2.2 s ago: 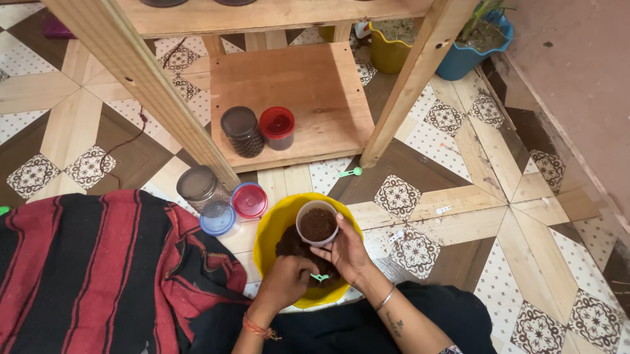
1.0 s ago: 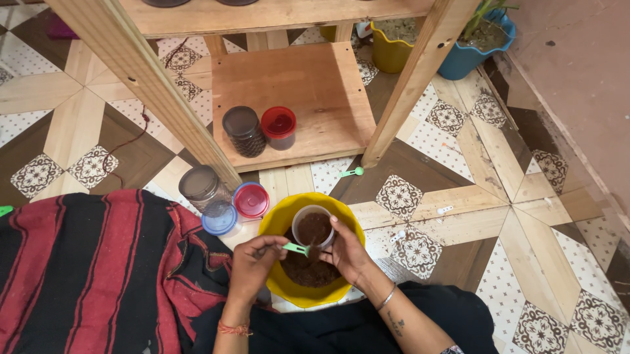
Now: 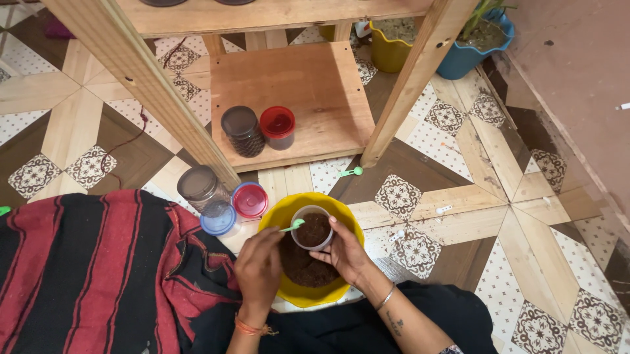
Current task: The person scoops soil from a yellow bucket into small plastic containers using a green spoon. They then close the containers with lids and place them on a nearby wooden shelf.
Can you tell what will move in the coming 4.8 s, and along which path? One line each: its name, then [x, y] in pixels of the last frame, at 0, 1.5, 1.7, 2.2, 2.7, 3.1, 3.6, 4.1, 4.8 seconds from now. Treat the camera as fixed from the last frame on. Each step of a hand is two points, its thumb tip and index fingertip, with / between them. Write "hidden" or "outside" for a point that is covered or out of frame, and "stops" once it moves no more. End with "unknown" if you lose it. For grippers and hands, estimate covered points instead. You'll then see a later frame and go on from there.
green plastic spoon: [292, 226] hidden hidden [307, 275] [297, 258] [285, 249] [292, 229] [302, 230] [279, 227]
left hand: [272, 244]/[278, 233] [298, 282]/[304, 282] [304, 281]/[309, 281] [298, 266]/[304, 265] [282, 255]/[288, 249] [264, 247]/[272, 242] [273, 241]/[277, 232] [287, 250]/[294, 240] [267, 243]/[270, 232]

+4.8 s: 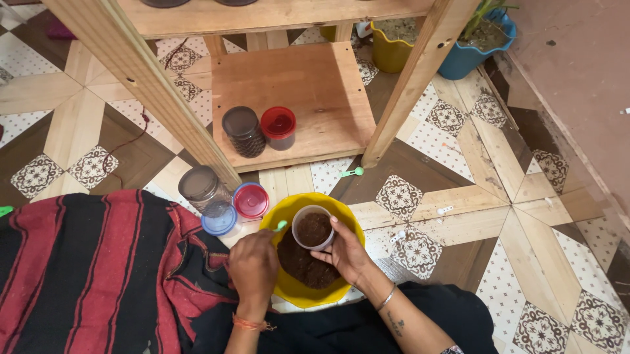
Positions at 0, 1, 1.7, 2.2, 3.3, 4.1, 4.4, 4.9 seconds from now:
green plastic spoon: [280, 227] hidden [310, 272] [302, 257] [302, 229] [295, 230] [299, 229] [307, 233]
left hand: [268, 243]/[271, 232] [293, 276]/[294, 277] [298, 267]/[303, 263] [285, 256]/[292, 251] [290, 248]/[294, 239] [285, 246]/[286, 237] [293, 248]/[295, 239] [300, 251]/[302, 239]

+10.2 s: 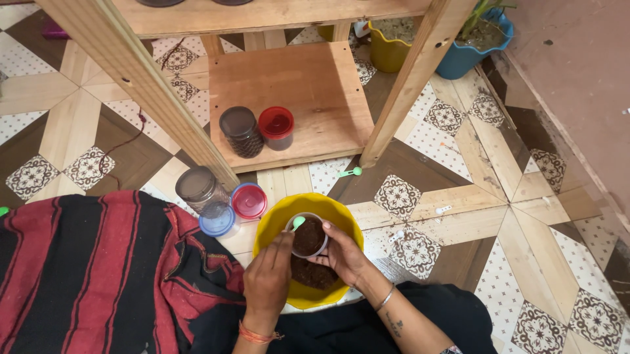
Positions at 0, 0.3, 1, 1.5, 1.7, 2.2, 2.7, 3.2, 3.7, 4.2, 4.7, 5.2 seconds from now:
small clear plastic container with soil: [307, 235] [306, 235] [306, 235] [306, 235] [306, 234] [317, 223] [316, 224] [316, 224] [315, 224] [309, 232] [308, 232] [317, 223]
green plastic spoon: [296, 224] [289, 231] [294, 239] [307, 239] [302, 233] [288, 229] [314, 264] [315, 272] [301, 260] [290, 242] [300, 232] [283, 228]
left hand: [285, 249]/[288, 230] [287, 252]/[293, 235] [300, 258]/[300, 242] [299, 251]/[300, 238] [293, 253]/[299, 241] [273, 243]/[278, 233] [302, 265]/[314, 260] [308, 265]/[314, 261] [287, 252]/[296, 249] [273, 240]/[280, 233] [281, 247]/[290, 236] [269, 237]/[273, 229]
right hand: [326, 223]/[308, 222] [326, 222]/[308, 222] [326, 222]/[309, 222] [326, 222]/[308, 223] [326, 222]/[309, 223] [340, 214]/[320, 213] [339, 215]/[320, 214] [338, 215]/[319, 215] [338, 215]/[319, 215] [328, 220]/[313, 223] [327, 221]/[314, 221] [338, 214]/[319, 213]

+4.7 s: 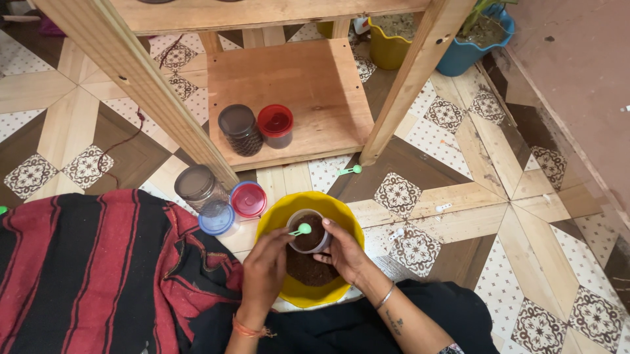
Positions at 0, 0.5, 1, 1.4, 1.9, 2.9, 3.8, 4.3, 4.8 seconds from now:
small clear plastic container with soil: [308, 231] [318, 222] [318, 221] [319, 222] [318, 222] [311, 228] [313, 226] stops
green plastic spoon: [300, 231] [283, 228] [299, 253] [311, 271] [306, 263] [295, 231] [296, 257] [305, 274] [303, 267]
left hand: [282, 247]/[290, 236] [270, 237]/[273, 228] [303, 272]/[312, 267] [307, 263]/[313, 262] [298, 254]/[305, 248] [280, 243]/[283, 229] [286, 262]/[291, 259] [293, 275]/[304, 272] [296, 258]/[303, 255]
right hand: [327, 220]/[314, 220] [339, 213]/[319, 212] [341, 212]/[319, 210] [342, 213]/[321, 210] [341, 213]/[319, 212] [332, 217]/[314, 219] [334, 216]/[317, 216] stops

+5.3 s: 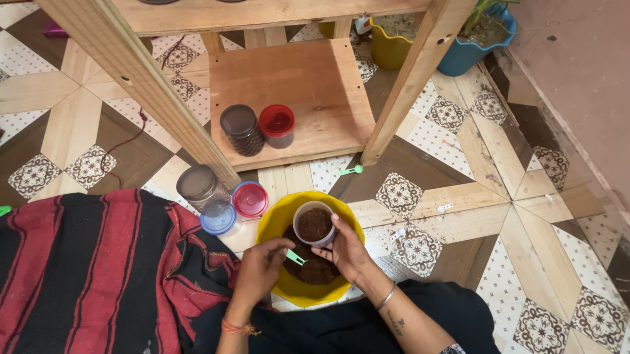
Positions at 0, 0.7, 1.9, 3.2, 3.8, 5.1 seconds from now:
small clear plastic container with soil: [315, 224] [309, 230] stops
green plastic spoon: [295, 258] [301, 227] [309, 229] [315, 234] [299, 223] [295, 234]
left hand: [284, 252]/[290, 245] [276, 240]/[280, 232] [294, 246]/[300, 236] [297, 250]/[304, 241] [288, 244]/[293, 232] [286, 249]/[293, 241]
right hand: [335, 215]/[319, 215] [329, 219]/[316, 220] stops

